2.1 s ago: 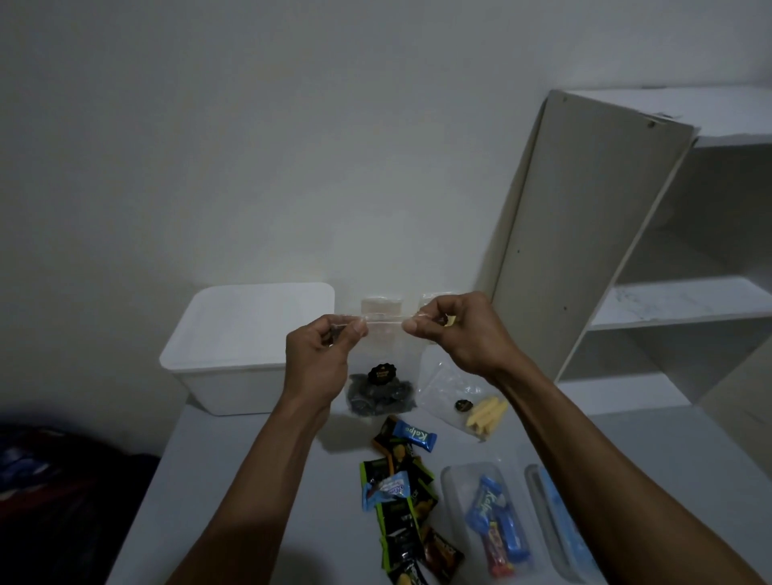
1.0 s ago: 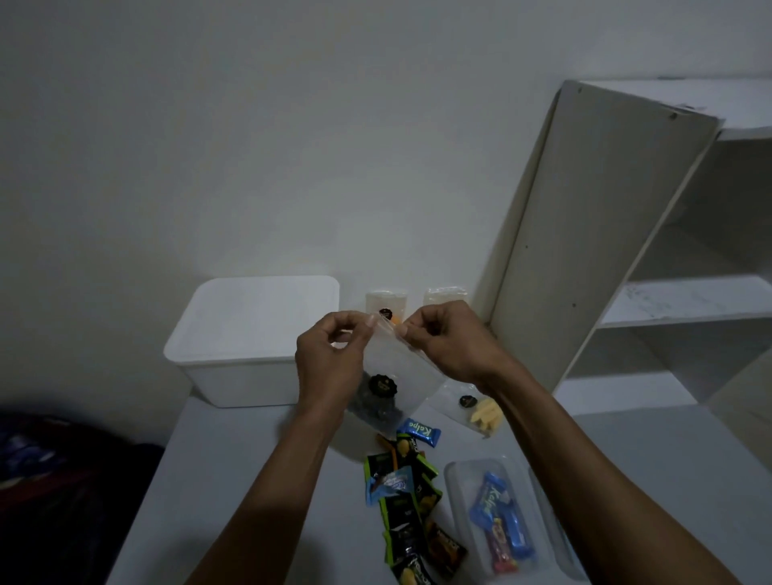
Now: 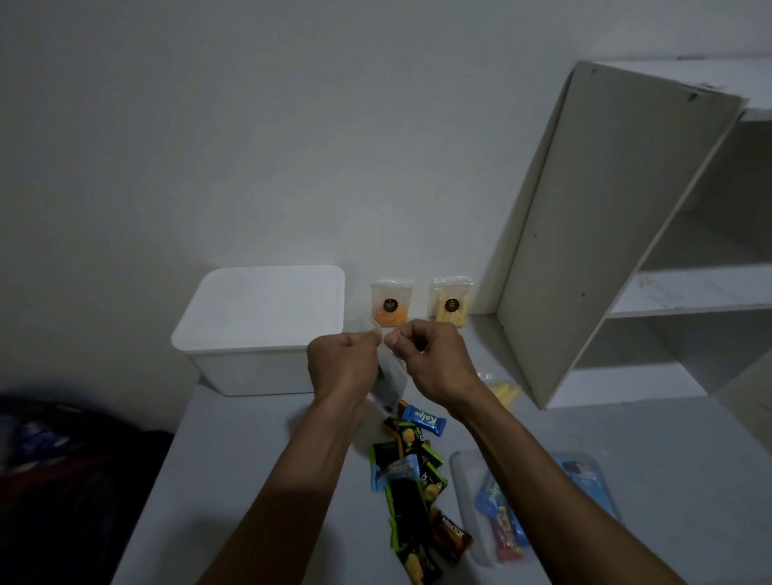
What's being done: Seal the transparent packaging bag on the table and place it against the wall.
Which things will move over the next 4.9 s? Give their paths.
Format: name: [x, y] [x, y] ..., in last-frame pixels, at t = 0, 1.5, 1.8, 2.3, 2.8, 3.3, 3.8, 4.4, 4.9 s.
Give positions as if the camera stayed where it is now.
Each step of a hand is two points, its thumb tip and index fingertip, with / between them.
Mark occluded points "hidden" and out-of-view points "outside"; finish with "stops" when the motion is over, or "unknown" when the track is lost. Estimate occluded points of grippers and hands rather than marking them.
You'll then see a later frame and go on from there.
clear zip bag of dark snacks: [386, 376] [426, 367] [439, 367] [421, 311] [401, 302] stops
clear zip bag of thick yellow snacks: [497, 390] [497, 390] [497, 390] [497, 390] [497, 390] [497, 390] [497, 390] [477, 404] [475, 406]
left hand: [380, 328]/[380, 338] [383, 322]/[386, 324] [397, 334]/[401, 332] [390, 289]/[393, 292] [382, 282]/[382, 285] [382, 283]/[374, 282] [427, 349]/[412, 350] [441, 387]/[441, 389] [438, 389]/[437, 393]
right hand: [390, 333]/[390, 348] [458, 332]/[454, 338] [469, 324]/[465, 327] [445, 283]/[444, 287] [423, 284]/[423, 287] [421, 291]/[426, 290] [458, 354]/[463, 341] [475, 372]/[468, 366] [474, 372]/[471, 376]

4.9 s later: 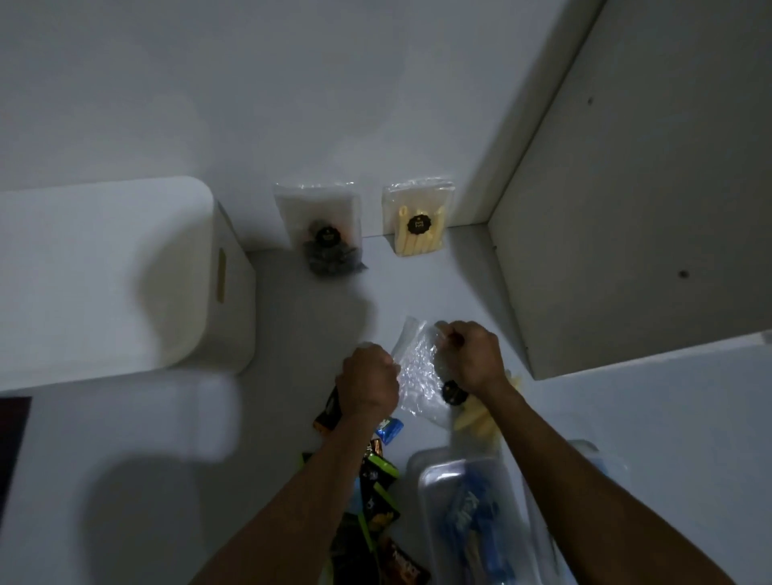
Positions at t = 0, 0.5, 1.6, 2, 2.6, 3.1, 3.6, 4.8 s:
clear zip bag of thick yellow snacks: [445, 385] [395, 340] [174, 584] outside outside [265, 581] outside outside
left hand: [393, 366]/[392, 371] [325, 298]/[324, 300] outside outside/[13, 556] outside [165, 509]/[154, 539] [132, 512]/[93, 543] [154, 543]/outside
right hand: [446, 338]/[442, 341] [436, 291]/[439, 286] [5, 529]/[55, 516] [80, 522]/[134, 479] [70, 538]/[128, 514] [311, 533]/[334, 517] [290, 554]/outside [226, 548]/[261, 537]

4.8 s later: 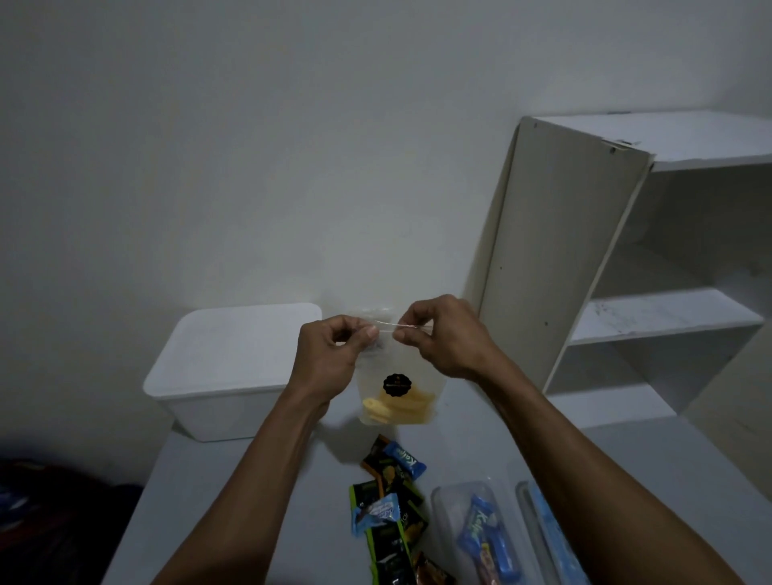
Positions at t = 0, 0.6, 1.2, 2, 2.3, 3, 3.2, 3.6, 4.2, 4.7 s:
clear zip bag of thick yellow snacks: [397, 376] [374, 386] [361, 372] [365, 387] [379, 411] [435, 390] [443, 375] [440, 336] [432, 340] [431, 343]
left hand: [375, 330]/[376, 332] [357, 326]/[353, 330] [350, 330]/[353, 343] [363, 356]/[365, 363] [368, 347]/[372, 371] [399, 348]/[401, 347] [412, 339]/[415, 340] [416, 315]/[419, 315] [411, 316]/[411, 315] [414, 316]/[405, 317]
right hand: [393, 329]/[399, 334] [381, 335]/[388, 347] [373, 347]/[373, 360] [379, 367]/[377, 371] [408, 365]/[404, 374] [475, 346]/[473, 349] [479, 337]/[477, 341] [466, 309]/[467, 312] [454, 316]/[457, 314] [451, 321]/[461, 310]

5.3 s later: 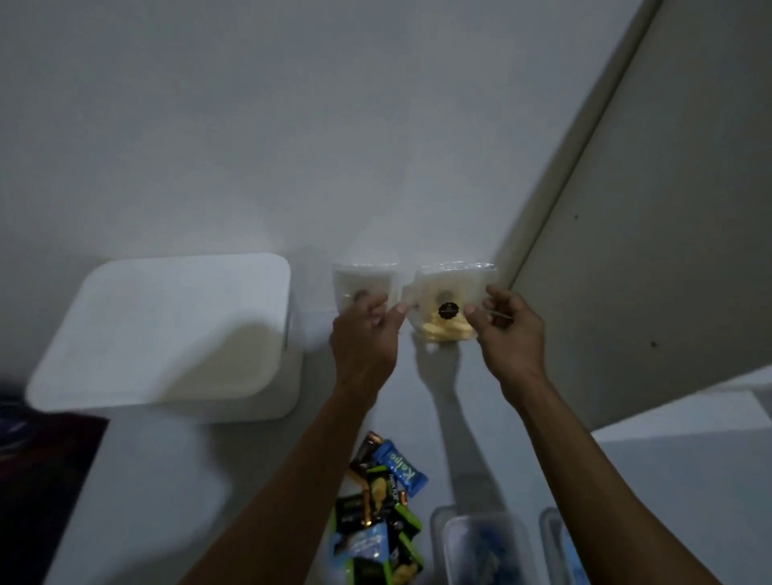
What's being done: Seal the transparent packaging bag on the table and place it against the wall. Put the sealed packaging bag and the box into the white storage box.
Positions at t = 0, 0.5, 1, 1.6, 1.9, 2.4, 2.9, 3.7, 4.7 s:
white storage box lid: [169, 328] [169, 328] [169, 328] [187, 325] [154, 343] [133, 558] [219, 550] [235, 535] [204, 516]
left hand: [403, 303]/[392, 298] [129, 498]/[130, 477] [66, 363]/[44, 346] [88, 346]/[64, 326] [23, 382]/outside outside outside/[80, 573] outside/[81, 576] outside/[265, 569]
right hand: [468, 306]/[485, 287] [256, 474]/[275, 445] [225, 351]/[264, 321] [231, 334]/[270, 304] [191, 365]/[243, 323] outside/[219, 582] outside/[289, 557] outside/[295, 553] outside

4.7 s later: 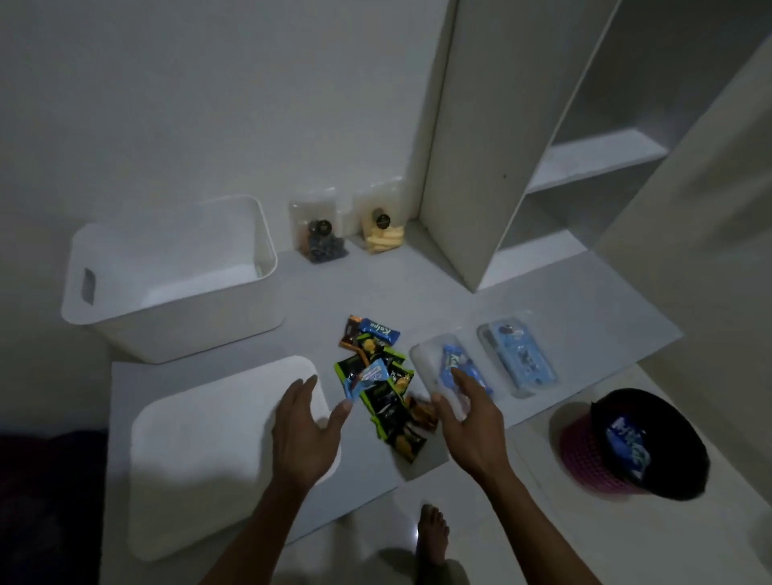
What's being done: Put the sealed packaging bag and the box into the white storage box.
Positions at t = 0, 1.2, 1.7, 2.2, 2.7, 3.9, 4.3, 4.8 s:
clear zip bag of dark snacks: [318, 226] [324, 226] [326, 233] [334, 224] [254, 224] hidden hidden hidden
clear zip bag of thick yellow snacks: [381, 217] [382, 217] [382, 221] [403, 201] [359, 203] [226, 252] [232, 245] [232, 245]
left hand: [346, 403]/[312, 378] [318, 205]/[300, 201] [319, 213]/[306, 199] [324, 190]/[323, 201] [228, 162]/[225, 169] [204, 205]/[210, 210] [196, 193]/[197, 197] [288, 180]/[280, 177]
right hand: [437, 394]/[453, 370] [397, 200]/[409, 180] [395, 199]/[409, 173] [403, 173]/[404, 177] [364, 144]/[360, 145] [237, 216]/[242, 217] [239, 216]/[248, 201] [360, 187]/[366, 175]

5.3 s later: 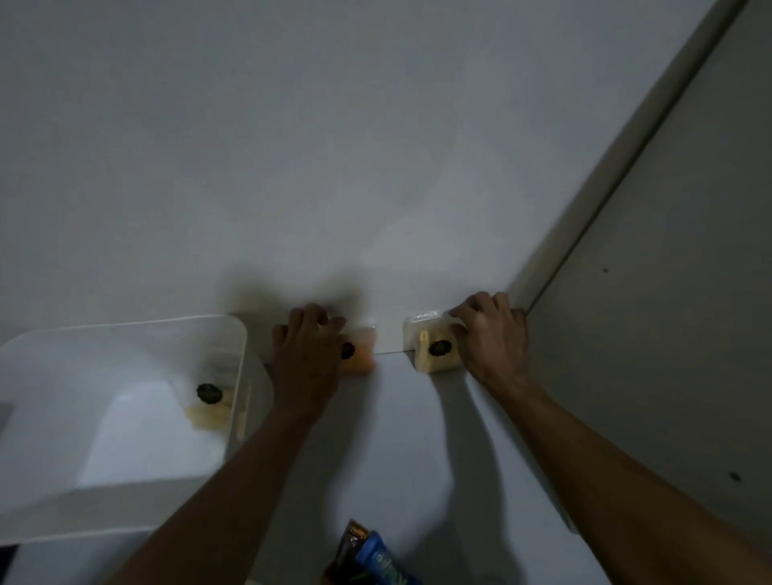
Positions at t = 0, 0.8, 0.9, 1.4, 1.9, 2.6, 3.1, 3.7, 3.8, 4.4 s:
small clear bag of orange snacks: [353, 349] [351, 365] [347, 369] [175, 342] [69, 418] [185, 418] [132, 462] hidden hidden hidden
small clear bag of thin yellow sticks: [437, 343] [437, 360] [437, 363] [269, 340] [123, 472] [190, 456] [204, 448] [204, 448] [204, 448] hidden
left hand: [339, 343]/[338, 332] [337, 361]/[335, 360] [336, 375]/[331, 356] [137, 279]/[146, 284] [69, 362]/[72, 361] [187, 398]/[191, 394] [136, 398]/[140, 379] outside outside outside
right hand: [460, 332]/[459, 320] [464, 350]/[456, 328] [456, 347]/[450, 336] [252, 293]/[273, 284] [95, 431]/[107, 421] [188, 426]/[208, 422] [180, 442]/[198, 410] outside outside outside

